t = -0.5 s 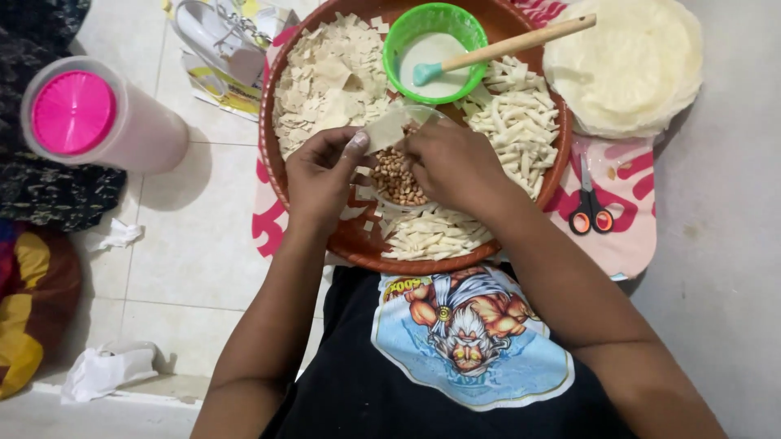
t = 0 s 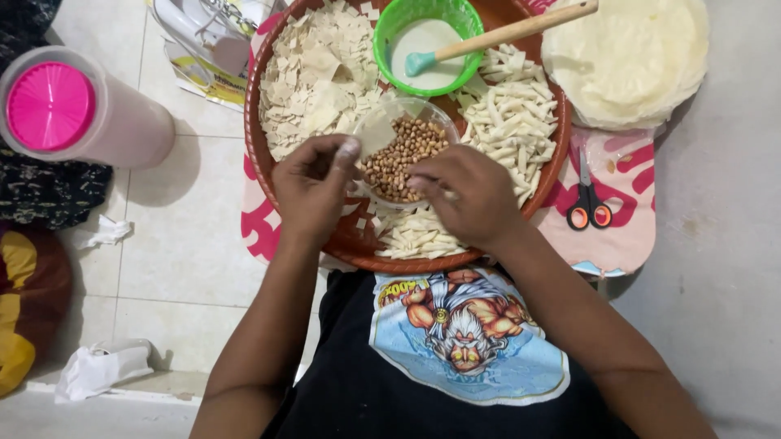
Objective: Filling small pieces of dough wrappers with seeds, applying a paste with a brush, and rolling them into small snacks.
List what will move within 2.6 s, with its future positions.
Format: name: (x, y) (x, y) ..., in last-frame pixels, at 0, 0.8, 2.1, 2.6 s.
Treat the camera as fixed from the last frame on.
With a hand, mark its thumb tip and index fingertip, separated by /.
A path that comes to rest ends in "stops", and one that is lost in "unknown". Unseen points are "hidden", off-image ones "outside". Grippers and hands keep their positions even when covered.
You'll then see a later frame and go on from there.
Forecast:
small dough wrapper piece: (376, 132) (407, 121) (410, 140) (414, 146)
left hand: (353, 147)/(351, 144) (390, 147)/(392, 136) (392, 158)/(392, 145) (399, 160)/(400, 147)
right hand: (413, 180)/(410, 166) (412, 145)/(414, 134) (425, 147)/(436, 99) (413, 150)/(418, 142)

